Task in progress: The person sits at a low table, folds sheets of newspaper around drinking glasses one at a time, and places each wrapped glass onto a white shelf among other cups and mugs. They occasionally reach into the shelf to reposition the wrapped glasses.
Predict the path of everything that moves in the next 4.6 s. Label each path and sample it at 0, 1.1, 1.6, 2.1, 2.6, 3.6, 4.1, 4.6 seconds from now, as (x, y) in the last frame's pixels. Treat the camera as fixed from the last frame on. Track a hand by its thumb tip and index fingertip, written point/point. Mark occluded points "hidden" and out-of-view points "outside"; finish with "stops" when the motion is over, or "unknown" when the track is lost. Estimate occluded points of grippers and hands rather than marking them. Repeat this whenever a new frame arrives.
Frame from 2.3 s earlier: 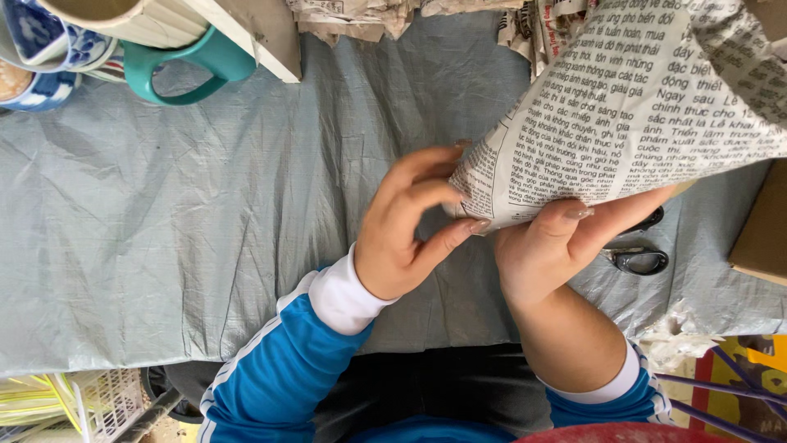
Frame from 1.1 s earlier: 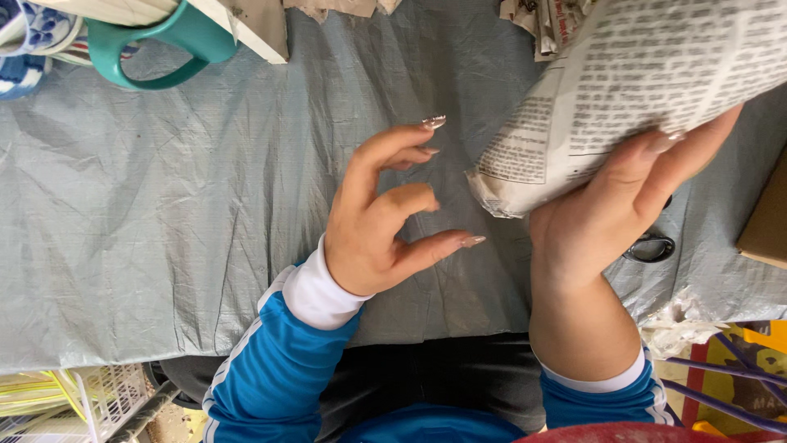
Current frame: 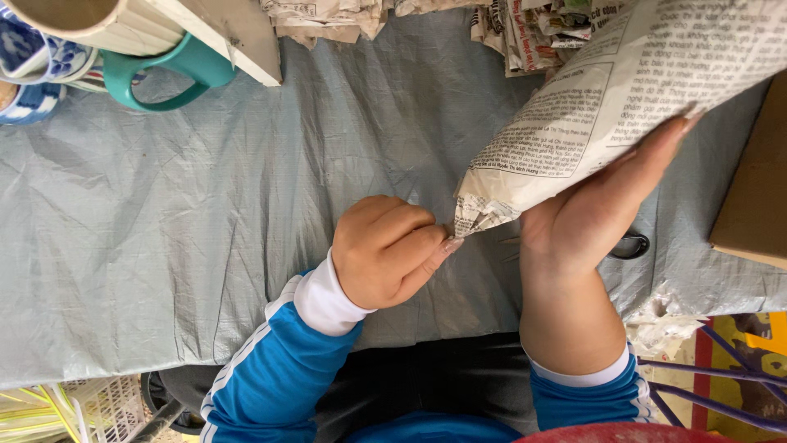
newspaper sheet with green advert: (603, 105) (432, 207) (428, 186) (442, 198) (437, 189) (461, 145) (468, 134) (431, 157)
left hand: (460, 250)/(442, 239) (392, 177)/(386, 153) (389, 172)/(415, 144) (406, 184)/(404, 142) (396, 186)/(414, 139) (382, 174)/(370, 115) (387, 173)/(357, 110) (338, 155)/(356, 121)
right hand: (677, 140)/(652, 89) (552, 263)/(532, 216) (467, 172)/(497, 132) (536, 191)/(542, 186) (473, 197)/(484, 166) (515, 182)/(522, 171) (542, 163)/(566, 158) (480, 229)/(493, 166)

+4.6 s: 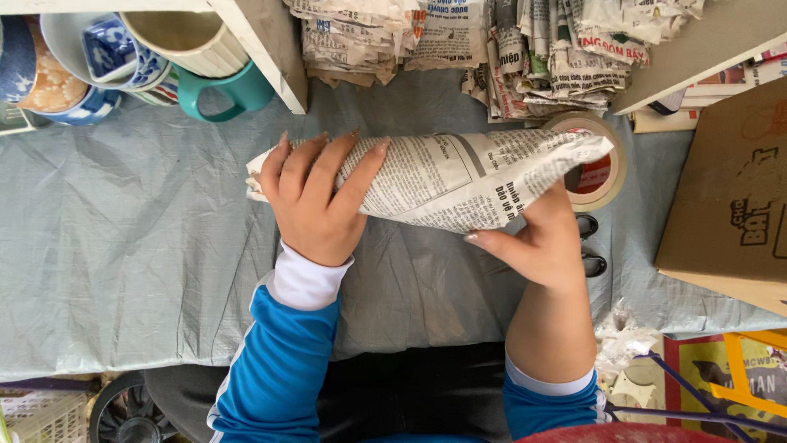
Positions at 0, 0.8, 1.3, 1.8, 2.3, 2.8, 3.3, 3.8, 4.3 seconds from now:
newspaper sheet with green advert: (437, 178) (429, 181) (445, 161) (520, 91) (393, 126) (373, 121) (336, 120) (446, 145) (458, 154)
left hand: (357, 173)/(380, 144) (354, 170)/(367, 139) (348, 163)/(355, 131) (388, 181)/(348, 123) (360, 186)/(391, 159) (362, 189)/(370, 140) (352, 198)/(359, 159) (390, 221)/(421, 180) (405, 225)/(426, 186)
right hand: (475, 243)/(486, 190) (535, 205)/(514, 179) (561, 191)/(567, 147) (663, 196)/(760, 162) (409, 248)/(434, 154) (405, 247)/(436, 145) (418, 248)/(435, 179) (443, 244)/(482, 196) (448, 241)/(484, 215)

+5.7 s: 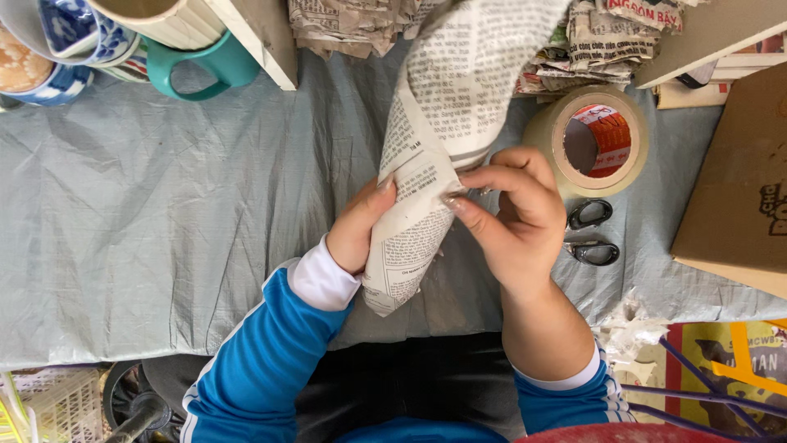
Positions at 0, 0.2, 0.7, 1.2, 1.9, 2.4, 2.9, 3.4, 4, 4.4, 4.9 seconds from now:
newspaper sheet with green advert: (445, 141) (456, 139) (448, 135) (434, 131) (452, 126) (446, 138) (462, 120) (465, 121) (485, 113) (487, 175) (455, 307)
left hand: (384, 182)/(432, 169) (396, 193)/(432, 167) (408, 194)/(420, 158) (403, 180)/(412, 145) (451, 231)/(405, 142) (331, 154)/(293, 94) (296, 125)/(300, 89) (240, 154)/(284, 82) (398, 191)/(402, 158) (379, 199)/(385, 186) (351, 268)/(347, 252)
right hand: (449, 208)/(469, 183) (462, 195)/(481, 187) (469, 182)/(488, 183) (490, 219)/(537, 182) (469, 180)/(489, 115) (496, 170)/(502, 116) (535, 150)/(540, 102) (561, 147)/(544, 101) (597, 136)/(560, 89) (580, 131)/(538, 80) (512, 195)/(546, 139)

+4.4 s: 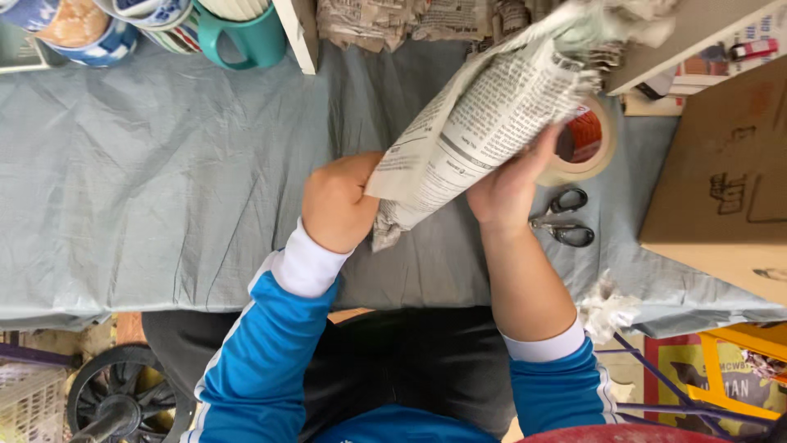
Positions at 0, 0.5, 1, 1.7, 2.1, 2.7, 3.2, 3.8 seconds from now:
newspaper sheet with green advert: (486, 123) (455, 193) (446, 184) (350, 149) (361, 164) (341, 203) (303, 201) (303, 201)
tall ribbed clear glass: hidden hidden (441, 252) (483, 257) (602, 155) (469, 140) (400, 132) (373, 88)
left hand: (387, 165)/(392, 155) (365, 207)/(362, 191) (305, 144)/(317, 127) (230, 150)/(224, 153) (239, 166)/(233, 159) (221, 207)/(136, 163) (443, 187)/(401, 91) (405, 140)/(362, 72)
right hand: (558, 121)/(524, 80) (501, 176)/(531, 132) (449, 277)/(474, 216) (515, 286)/(514, 223) (583, 190)/outside unknown

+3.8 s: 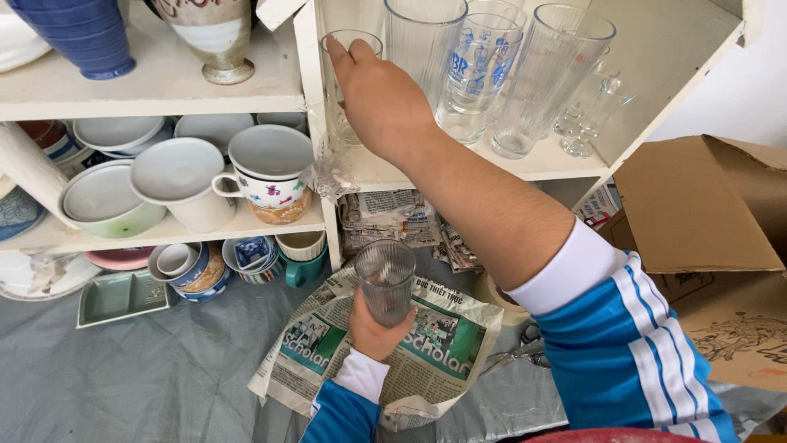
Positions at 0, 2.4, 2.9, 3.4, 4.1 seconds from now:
tall ribbed clear glass: (386, 283) (391, 277) (391, 277) (394, 281) (421, 137)

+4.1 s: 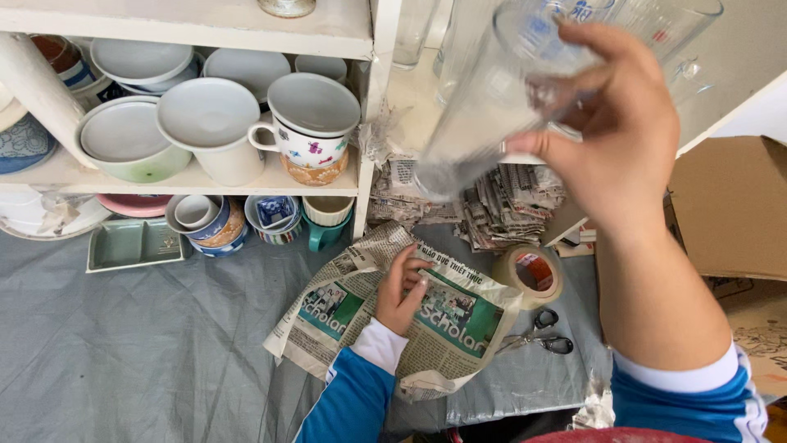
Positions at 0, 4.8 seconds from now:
tall ribbed clear glass: (498, 105) (418, 48)
left hand: (423, 282)/(412, 244) (438, 286)/(433, 261)

